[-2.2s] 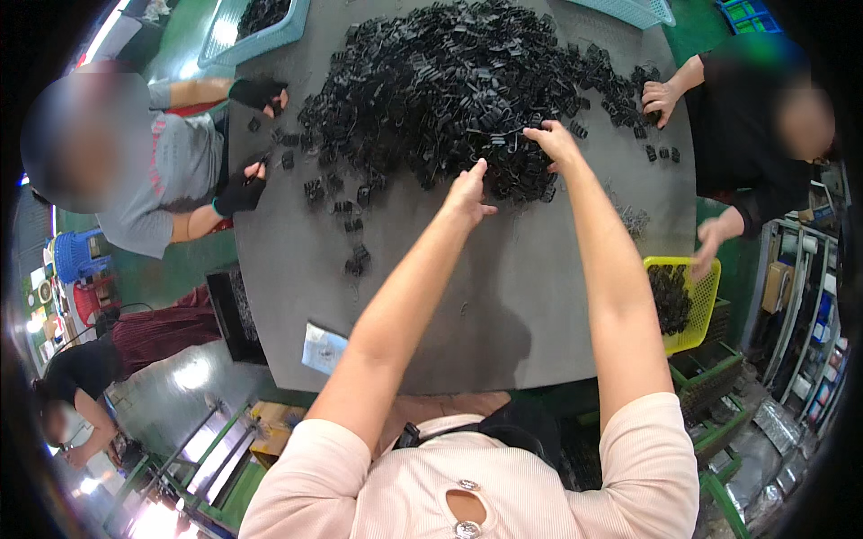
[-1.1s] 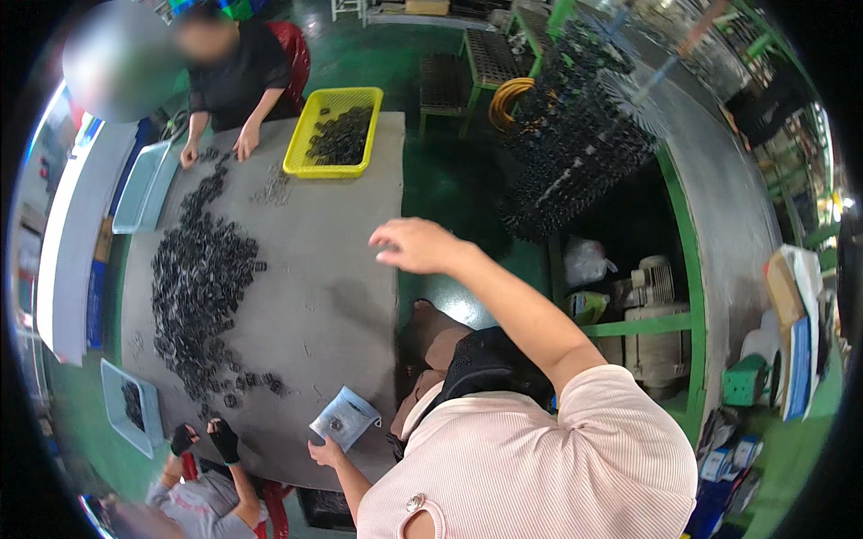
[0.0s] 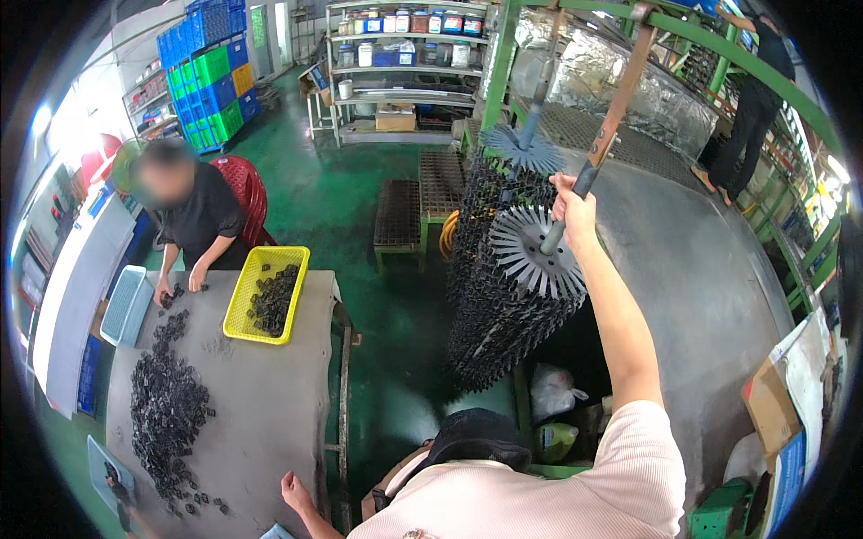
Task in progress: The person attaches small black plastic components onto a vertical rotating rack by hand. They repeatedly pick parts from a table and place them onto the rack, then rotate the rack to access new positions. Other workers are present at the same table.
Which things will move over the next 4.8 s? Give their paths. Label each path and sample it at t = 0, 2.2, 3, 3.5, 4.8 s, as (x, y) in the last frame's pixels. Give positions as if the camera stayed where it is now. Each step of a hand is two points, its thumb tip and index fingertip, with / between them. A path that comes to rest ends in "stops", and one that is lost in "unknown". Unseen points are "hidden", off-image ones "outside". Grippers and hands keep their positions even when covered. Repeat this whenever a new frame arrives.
left hand: (292, 479)/(286, 474) outside outside unknown

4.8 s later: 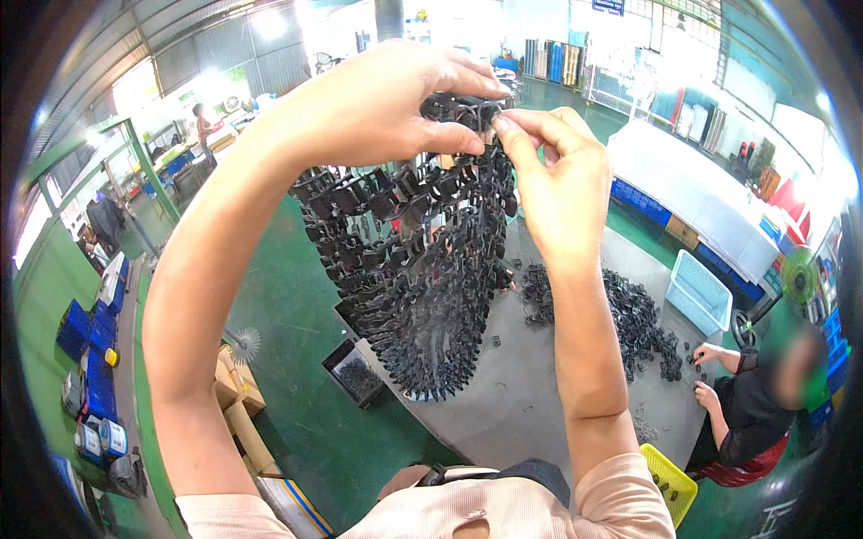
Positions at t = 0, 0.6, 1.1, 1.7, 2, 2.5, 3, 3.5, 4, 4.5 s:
metal hanging rack with spoked discs: (411, 243) (437, 235) (445, 225) (447, 233) (450, 235) (440, 224) (440, 219) (430, 226) (434, 232) (432, 222)
string of black buckles: (496, 229) (535, 271) hidden hidden hidden hidden hidden hidden hidden hidden
string of black buckles: hidden hidden (503, 228) (515, 238) (519, 243) (539, 282) hidden hidden hidden hidden
string of black buckles: hidden hidden hidden hidden hidden hidden (498, 219) (537, 265) hidden hidden
string of black buckles: hidden hidden hidden hidden hidden hidden hidden hidden (495, 228) (547, 273)
left hand: (474, 146)/(492, 89) (461, 124)/(483, 77) (506, 129)/(507, 82) (508, 123)/(513, 91) (515, 126)/(521, 89) (477, 122)/(498, 78) (466, 116)/(504, 80) (437, 99)/(478, 69) (476, 100)/(490, 83) (459, 92)/(490, 71)
right hand: (502, 129)/(508, 126) (594, 147)/(592, 149) (509, 115)/(514, 108) (540, 116)/(531, 112) (551, 119)/(540, 114) (598, 164)/(597, 160) (500, 107)/(510, 103) (583, 142)/(581, 137) (498, 109)/(507, 99) (592, 153)/(594, 149)

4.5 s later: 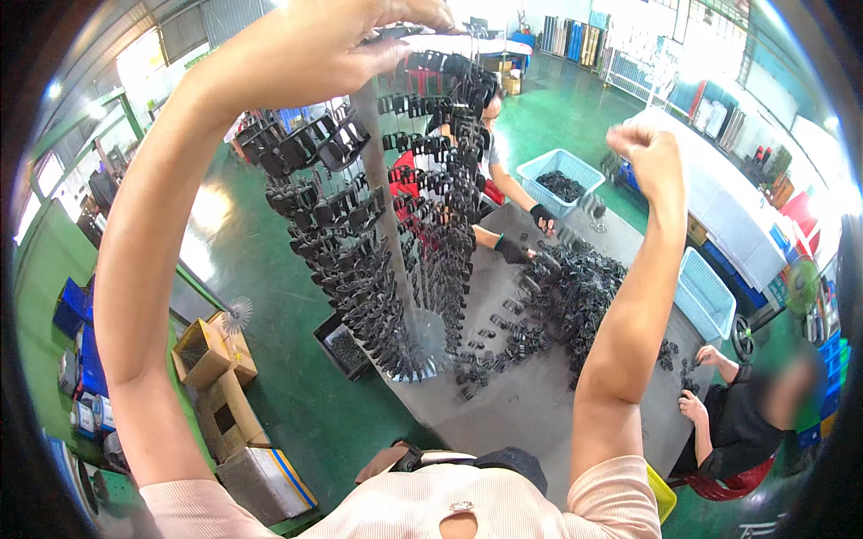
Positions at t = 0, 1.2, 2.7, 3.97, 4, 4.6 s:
metal hanging rack with spoked discs: (386, 216) (390, 215) (388, 214) (408, 228) (408, 228) (405, 214)
string of black buckles: hidden hidden hidden (508, 227) (509, 227) (545, 272)
left hand: (423, 49)/(472, 24) (452, 61)/(471, 50) (425, 52)/(460, 29) (449, 53)/(482, 65) (451, 54)/(484, 68) (443, 41)/(494, 39)
right hand: (607, 136)/(610, 132) (505, 78)/(526, 67) (557, 92)/(557, 82) (546, 79)/(545, 65) (548, 80)/(546, 65) (621, 144)/(621, 136)

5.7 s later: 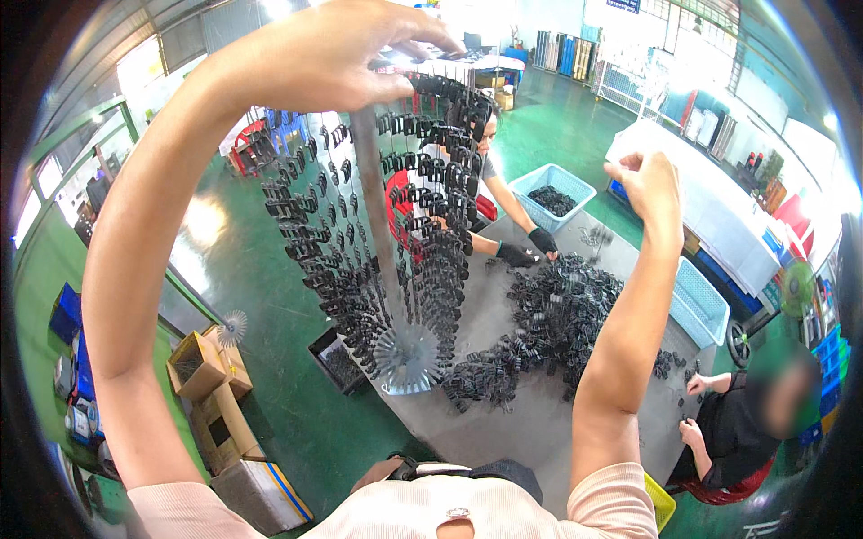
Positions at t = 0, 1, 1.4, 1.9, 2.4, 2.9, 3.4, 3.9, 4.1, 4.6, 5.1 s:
metal hanging rack with spoked discs: (379, 222) (378, 220) (385, 230) (385, 227) (391, 223) (388, 222) (389, 227) (382, 226) (392, 225) (363, 230) (370, 233)
string of black buckles: hidden hidden (476, 228) (548, 271) hidden hidden hidden hidden hidden hidden hidden
left hand: (404, 77)/(462, 44) (400, 79)/(449, 40) (419, 70)/(449, 80) (409, 72)/(464, 54) (418, 78)/(440, 54) (411, 73)/(471, 44) (429, 71)/(460, 80) (411, 74)/(463, 62) (424, 72)/(468, 83) (379, 77)/(432, 39) (384, 77)/(413, 87)
right hand: (605, 155)/(615, 153) (568, 124)/(580, 115) (488, 85)/(492, 82) (602, 134)/(608, 133) (496, 82)/(500, 75) (564, 120)/(571, 112) (503, 94)/(508, 83) (531, 112)/(543, 102) (485, 84)/(497, 71) (575, 130)/(586, 126) (457, 77)/(464, 71)

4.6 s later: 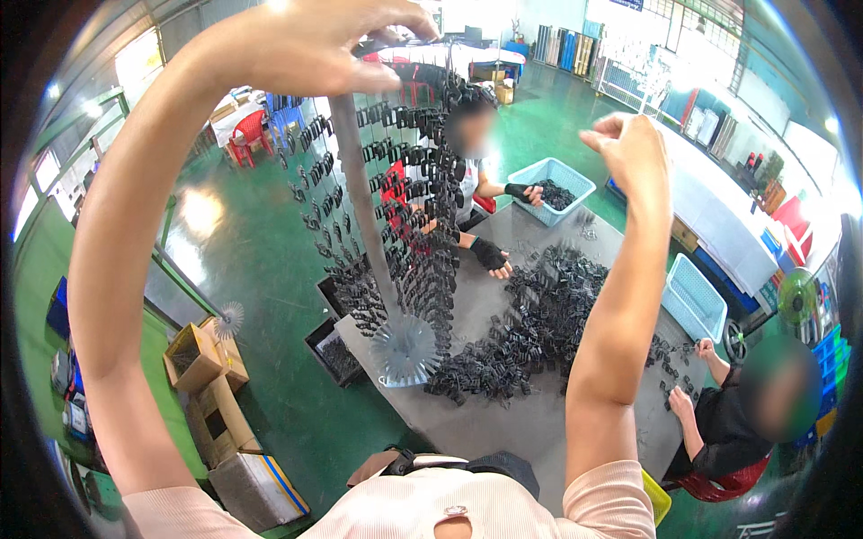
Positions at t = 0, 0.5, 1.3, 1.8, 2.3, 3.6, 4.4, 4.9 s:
metal hanging rack with spoked discs: (364, 216) (371, 218) (372, 212) (366, 215) (374, 214) (361, 221) (364, 219) (383, 215)
string of black buckles: hidden hidden (465, 206) (531, 258) hidden hidden hidden hidden
left hand: (384, 61)/(438, 26) (390, 61)/(418, 73) (424, 70)/(455, 61) (392, 56)/(441, 36) (398, 60)/(447, 64) (380, 56)/(432, 49) (393, 57)/(451, 45) (425, 68)/(460, 65)
right hand: (580, 122)/(591, 118) (463, 64)/(470, 59) (486, 88)/(498, 79) (575, 123)/(581, 124) (483, 70)/(486, 65) (577, 121)/(574, 121) (568, 99)/(566, 94) (479, 73)/(492, 66)

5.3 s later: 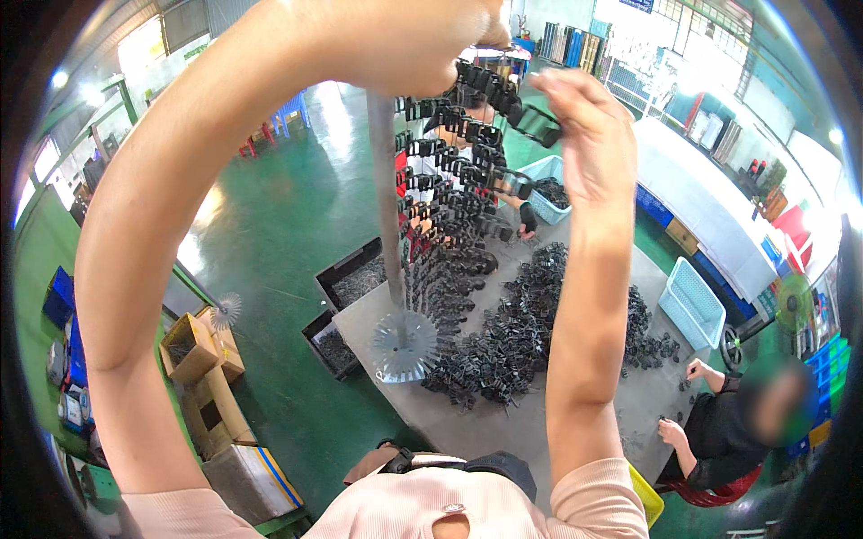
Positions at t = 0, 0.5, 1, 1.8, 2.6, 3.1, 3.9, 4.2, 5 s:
metal hanging rack with spoked discs: (387, 213) (373, 204) (364, 209) (372, 209) (382, 208) (357, 210) (385, 216) (378, 206) (366, 212)
string of black buckles: hidden hidden hidden hidden (479, 213) (548, 249) hidden hidden hidden
string of black buckles: hidden hidden hidden hidden hidden hidden (481, 225) (511, 259) hidden
left hand: (420, 52)/(467, 60) (407, 64)/(466, 22) (400, 41)/(457, 25) (421, 40)/(465, 32) (411, 50)/(447, 55) (368, 53)/(418, 24) (429, 52)/(453, 58) (411, 43)/(463, 32) (407, 41)/(466, 28)
right hand: (552, 80)/(543, 79) (532, 89)/(539, 83) (575, 101)/(573, 96) (581, 105)/(580, 109) (518, 57)/(509, 51) (588, 128)/(597, 126) (520, 67)/(511, 62) (588, 116)/(581, 110) (573, 104)/(564, 104)

